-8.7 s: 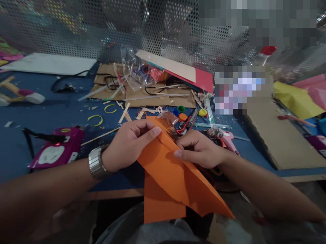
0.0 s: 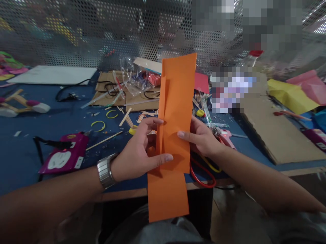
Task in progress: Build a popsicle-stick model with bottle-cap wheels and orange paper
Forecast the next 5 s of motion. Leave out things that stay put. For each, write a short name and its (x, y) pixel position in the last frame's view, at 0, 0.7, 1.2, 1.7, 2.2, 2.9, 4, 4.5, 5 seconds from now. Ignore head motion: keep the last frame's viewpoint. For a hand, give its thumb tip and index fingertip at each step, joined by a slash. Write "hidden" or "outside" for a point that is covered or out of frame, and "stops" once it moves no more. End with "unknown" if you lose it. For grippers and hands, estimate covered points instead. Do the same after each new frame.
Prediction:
orange paper strip with folded edge: (176, 114) (178, 114) (175, 110) (178, 114) (197, 125) (194, 117) (194, 122) (197, 120) (197, 120)
left hand: (173, 156)/(163, 127) (160, 132)/(162, 120) (160, 132)/(166, 127) (164, 133)/(167, 127) (166, 133)/(163, 130) (167, 141)/(162, 129) (162, 149)/(174, 130) (174, 181)/(176, 134) (159, 134)/(165, 126)
right hand: (176, 134)/(175, 118) (177, 131)/(175, 120) (179, 126)/(178, 113) (191, 119)/(188, 102) (180, 160)/(171, 115) (188, 149)/(167, 119) (173, 134)/(172, 110) (179, 136)/(171, 109) (185, 141)/(175, 103)

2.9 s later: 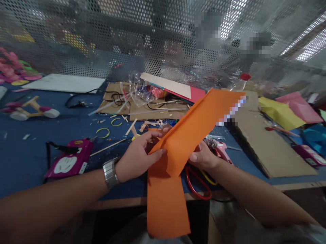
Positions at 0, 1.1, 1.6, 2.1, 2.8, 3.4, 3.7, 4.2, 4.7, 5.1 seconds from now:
orange paper strip with folded edge: (194, 130) (194, 134) (196, 132) (196, 133) (197, 134) (195, 136) (196, 134) (203, 134) (199, 132) (192, 128)
left hand: (168, 151)/(164, 139) (164, 157)/(176, 141) (174, 189)/(177, 145) (162, 143)/(167, 136) (167, 139)/(163, 142) (165, 135)/(163, 142) (167, 141)/(164, 140) (170, 154)/(165, 136) (169, 157)/(171, 141) (160, 143)/(166, 137)
right hand: (188, 158)/(170, 130) (174, 144)/(174, 121) (180, 146)/(173, 120) (185, 152)/(177, 116) (180, 135)/(177, 128) (180, 137)/(179, 133) (182, 138)/(180, 125) (193, 150)/(178, 122) (206, 143)/(185, 117) (188, 134)/(176, 126)

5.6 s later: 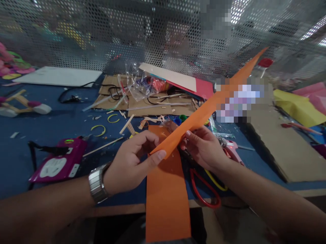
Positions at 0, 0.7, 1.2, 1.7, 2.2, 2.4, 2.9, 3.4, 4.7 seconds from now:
orange paper strip with folded edge: (201, 115) (205, 114) (195, 127) (226, 117) (225, 119) (207, 111) (177, 152) (175, 162) (166, 139)
left hand: (165, 152)/(159, 150) (157, 156)/(152, 160) (167, 170)/(173, 180) (177, 168)/(174, 168) (173, 159)/(169, 175) (171, 163)/(168, 178) (169, 222)/(162, 223) (179, 208)/(186, 197) (172, 152)/(177, 141)
right hand: (184, 132)/(187, 128) (188, 129)/(190, 125) (178, 157)/(172, 160) (190, 142)/(178, 160) (190, 140)/(186, 159) (197, 127)/(194, 149) (202, 113)/(192, 118) (204, 113)/(193, 114) (180, 151)/(176, 146)

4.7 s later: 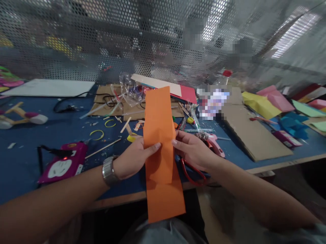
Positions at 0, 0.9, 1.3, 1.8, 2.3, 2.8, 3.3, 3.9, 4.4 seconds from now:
orange paper strip with folded edge: (159, 134) (157, 139) (157, 135) (154, 139) (158, 145) (154, 144) (157, 137) (155, 138) (153, 135)
scissors with red and yellow handles: (190, 166) (191, 160) (195, 159) (206, 160) (195, 167) (193, 158) (194, 154) (209, 197) (192, 208)
left hand: (164, 144)/(168, 137) (157, 138)/(160, 128) (154, 140)/(158, 128) (149, 139)/(153, 130) (150, 147)/(157, 134) (161, 159)/(169, 151) (166, 160)/(170, 148) (152, 147)/(160, 136) (152, 146)/(159, 131)
right hand: (170, 141)/(167, 139) (196, 167)/(189, 152) (199, 169)/(193, 152) (223, 179)/(204, 167) (213, 179)/(186, 164) (174, 170)/(182, 157) (173, 167)/(186, 153) (221, 223)/(194, 182) (201, 231)/(179, 200)

